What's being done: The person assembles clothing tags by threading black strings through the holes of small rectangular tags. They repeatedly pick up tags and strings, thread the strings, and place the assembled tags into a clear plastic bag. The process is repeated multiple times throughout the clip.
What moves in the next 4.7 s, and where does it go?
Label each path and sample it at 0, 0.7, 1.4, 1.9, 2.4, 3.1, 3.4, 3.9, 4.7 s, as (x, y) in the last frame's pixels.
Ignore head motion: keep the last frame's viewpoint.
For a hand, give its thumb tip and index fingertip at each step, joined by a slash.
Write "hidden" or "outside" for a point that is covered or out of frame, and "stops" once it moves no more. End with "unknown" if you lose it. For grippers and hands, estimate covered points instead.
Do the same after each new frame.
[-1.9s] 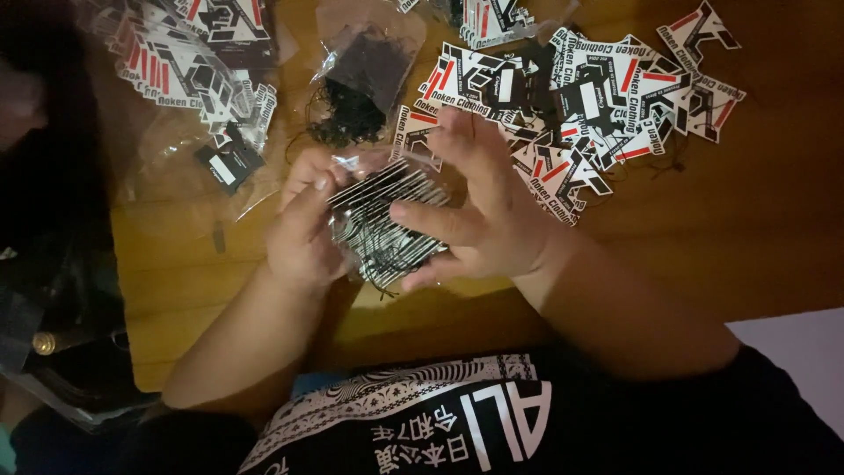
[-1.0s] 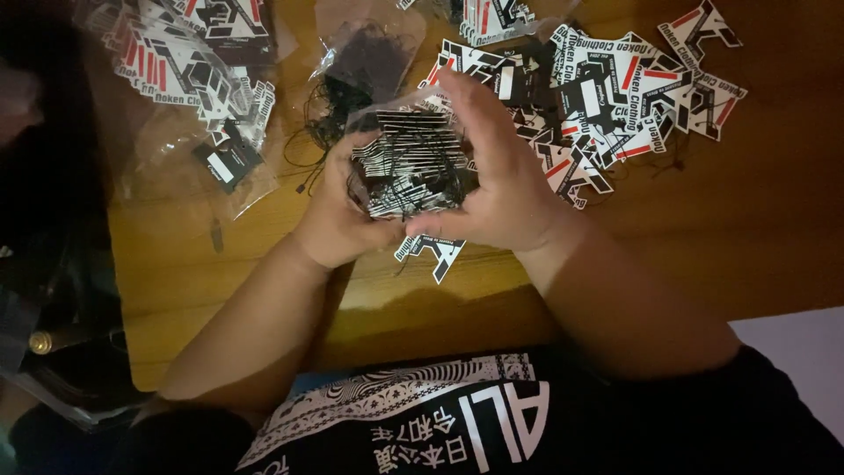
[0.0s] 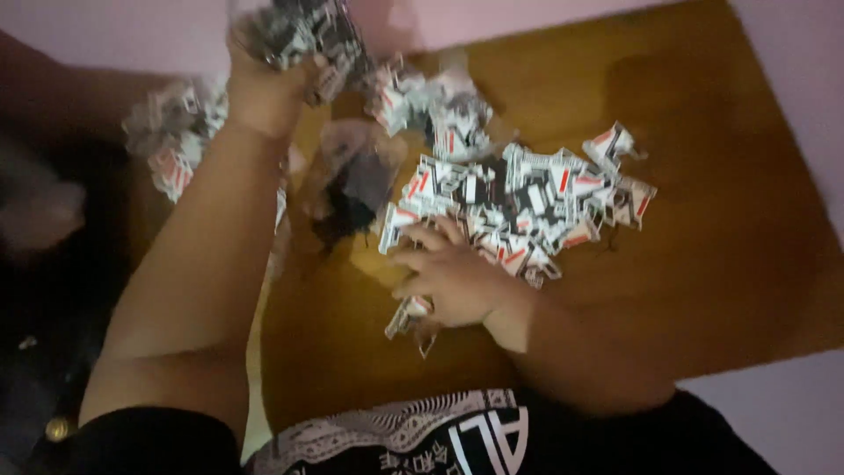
clear plastic bag of stacked strung tags: (310, 40) (317, 42) (328, 70) (328, 70) (328, 70) (328, 70) (328, 70) hidden hidden
K-shaped Noken Clothing tag: (414, 321) (414, 321) (409, 316) (407, 297) (410, 290) (404, 258) (381, 267) (338, 241) (353, 279)
left hand: (315, 66)/(269, 28) (314, 85)/(289, 38) (314, 125)/(264, 101) (357, 361)/(357, 327) (360, 353)/(347, 315) (355, 340)/(351, 304) (388, 286)/(378, 266) (337, 245)/(333, 242) (373, 283)/(369, 271)
right hand: (412, 341)/(391, 302) (419, 341)/(405, 295) (414, 338)/(394, 290) (408, 300)/(395, 266) (409, 264)/(426, 261) (427, 223)/(427, 232) (404, 240)/(403, 246) (381, 264)/(393, 254) (373, 280)/(373, 286)

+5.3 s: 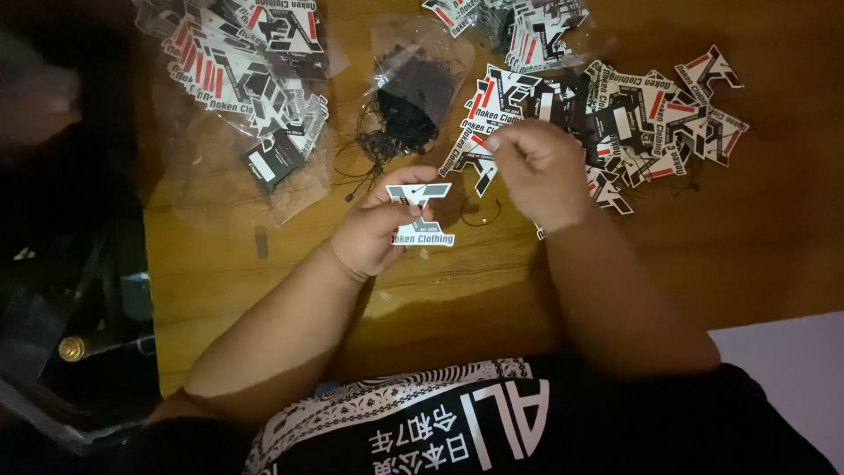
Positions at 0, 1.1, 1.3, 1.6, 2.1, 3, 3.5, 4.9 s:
K-shaped Noken Clothing tag: (422, 215) (398, 191) (406, 195) (408, 195) hidden hidden hidden hidden
K-shaped Noken Clothing tag: (470, 157) (481, 165) (483, 170) (479, 160) (437, 221) (432, 222) (423, 221) (402, 193)
K-shaped Noken Clothing tag: (498, 104) (498, 104) (498, 104) (498, 104) (498, 104) (498, 104) (498, 104) (479, 136)
left hand: (422, 214)/(431, 173) (350, 176)/(397, 155) (359, 177)/(404, 158) (364, 177)/(408, 159) (437, 225)/(455, 198) (432, 222)/(452, 179) (412, 210)/(437, 189) (350, 165)/(394, 161)
right hand: (495, 143)/(488, 152) (486, 184)/(503, 149) (486, 185)/(500, 159) (483, 183)/(494, 149) (463, 211)/(437, 195) (474, 203)/(443, 187) (495, 144)/(493, 123) (497, 171)/(513, 149)

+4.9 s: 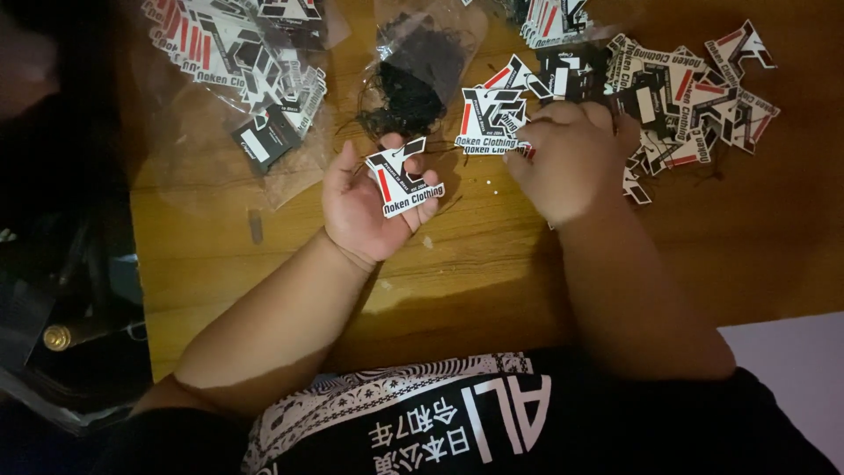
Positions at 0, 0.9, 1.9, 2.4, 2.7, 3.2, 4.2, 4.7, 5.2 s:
K-shaped Noken Clothing tag: (491, 117) (442, 162) (440, 210) (438, 218) (413, 192) (393, 168) hidden hidden hidden
K-shaped Noken Clothing tag: (489, 142) (489, 142) (489, 142) (489, 142) (489, 142) (498, 138) (452, 199) (435, 215) (447, 214)
left hand: (348, 146)/(395, 143) (401, 164)/(425, 140) (441, 200)/(456, 166) (432, 213)/(464, 170) (391, 187)/(414, 153) (340, 145)/(383, 128) (434, 206)/(448, 165) (424, 215)/(454, 168) (435, 193)/(462, 172)
right hand: (505, 155)/(523, 131) (465, 209)/(473, 198) (462, 186)/(454, 183) (487, 158)/(479, 155) (511, 118)/(515, 105) (487, 160)/(511, 117) (466, 165)/(467, 171) (497, 144)/(495, 139) (452, 203)/(448, 185)

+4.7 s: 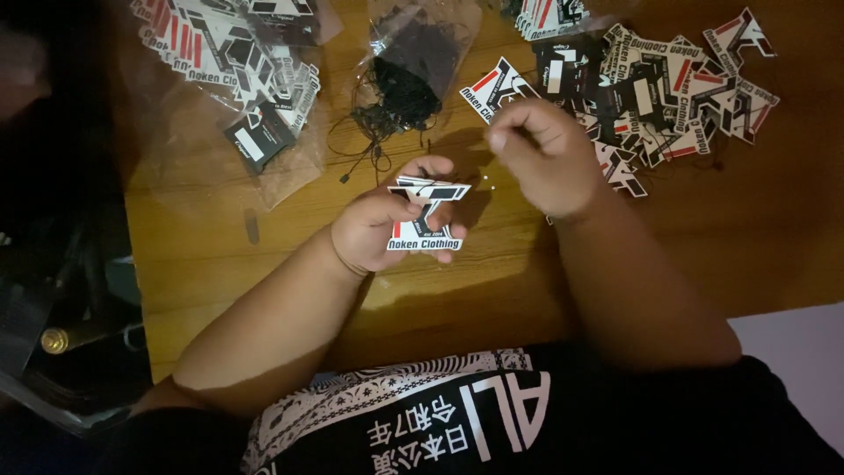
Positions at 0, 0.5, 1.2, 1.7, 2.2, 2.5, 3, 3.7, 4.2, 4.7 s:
K-shaped Noken Clothing tag: (426, 218) (434, 218) (432, 217) (426, 205) (418, 197) (419, 196) (424, 218) hidden hidden hidden
K-shaped Noken Clothing tag: (498, 90) (498, 90) (498, 90) (498, 90) (505, 111) (502, 129) (447, 179) (414, 202) (396, 188) (406, 188)
left hand: (419, 214)/(449, 167) (431, 192)/(457, 170) (419, 186)/(448, 181) (415, 188)/(439, 143) (381, 168)/(428, 147) (386, 173)/(429, 150) (411, 179)/(451, 160) (422, 208)/(445, 163) (414, 196)/(417, 148) (402, 190)/(418, 166)
right hand: (492, 141)/(490, 136) (448, 202)/(443, 184) (470, 178)/(465, 178) (495, 134)/(500, 117) (490, 133)/(520, 101) (506, 120)/(518, 128) (475, 171)/(485, 166) (497, 125)/(504, 130) (553, 101)/(574, 83) (518, 110)/(522, 107)

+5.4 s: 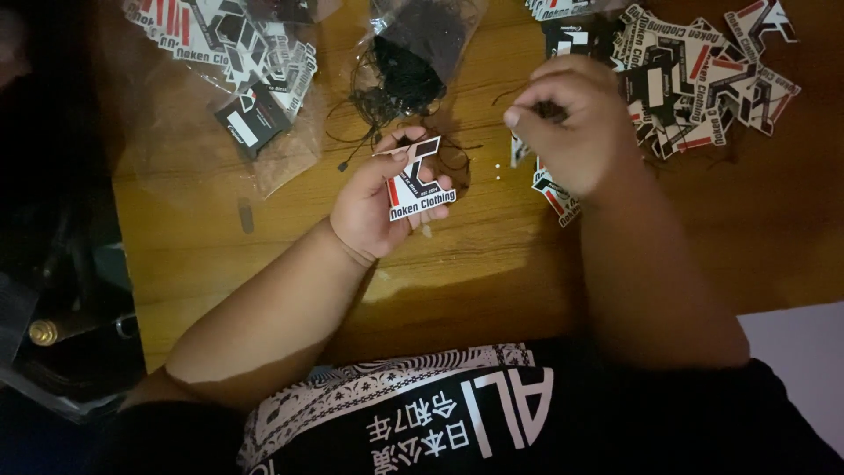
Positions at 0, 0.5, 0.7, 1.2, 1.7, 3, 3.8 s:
K-shaped Noken Clothing tag: (417, 179) (424, 183) (430, 189) (399, 170) (386, 165) (406, 171) (419, 174)
K-shaped Noken Clothing tag: (521, 148) (498, 175) (495, 256) (486, 271) (464, 197) (513, 136) (531, 152)
left hand: (406, 156)/(420, 135) (424, 167)/(429, 141) (438, 179)/(440, 144) (349, 136)/(401, 128) (327, 141)/(383, 120) (417, 171)/(402, 139) (435, 179)/(424, 145)
right hand: (510, 118)/(520, 116) (522, 103)/(527, 111) (467, 149)/(472, 149) (478, 280)/(465, 235) (460, 246)/(456, 173) (554, 103)/(559, 121) (560, 104)/(565, 102)

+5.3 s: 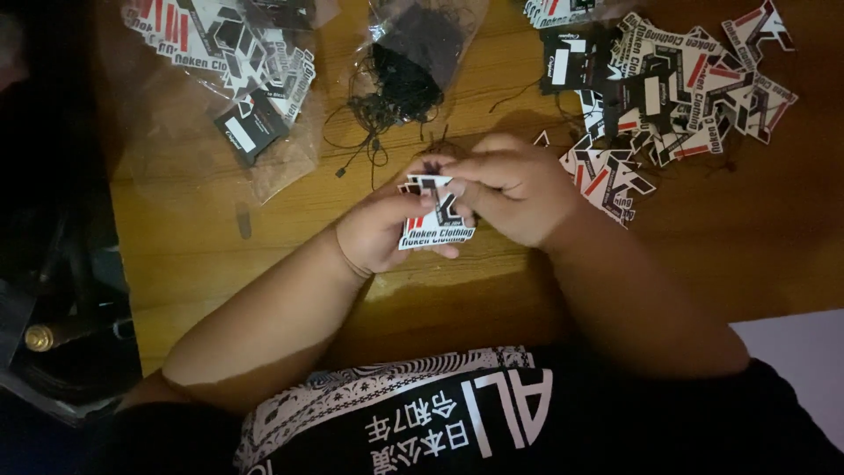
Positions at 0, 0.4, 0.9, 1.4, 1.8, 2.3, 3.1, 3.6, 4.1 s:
K-shaped Noken Clothing tag: (437, 211) (432, 216) (415, 198) (414, 198) (415, 196) (415, 197) (419, 247) (419, 251) (428, 235)
K-shaped Noken Clothing tag: (571, 61) (571, 61) (571, 61) (552, 74) (553, 75) (545, 94) (457, 243) (452, 234) (427, 204)
left hand: (437, 208)/(456, 165) (438, 200)/(453, 168) (401, 174)/(412, 162) (395, 173)/(414, 159) (397, 172)/(413, 159) (393, 178)/(415, 157) (448, 223)/(470, 203) (441, 248)/(475, 194) (403, 173)/(455, 184)
right hand: (458, 183)/(444, 174) (480, 166)/(471, 160) (553, 106)/(585, 58) (590, 80)/(593, 88) (552, 92)/(572, 77) (572, 80)/(561, 85) (464, 208)/(450, 202) (475, 175)/(468, 163) (457, 191)/(450, 174)

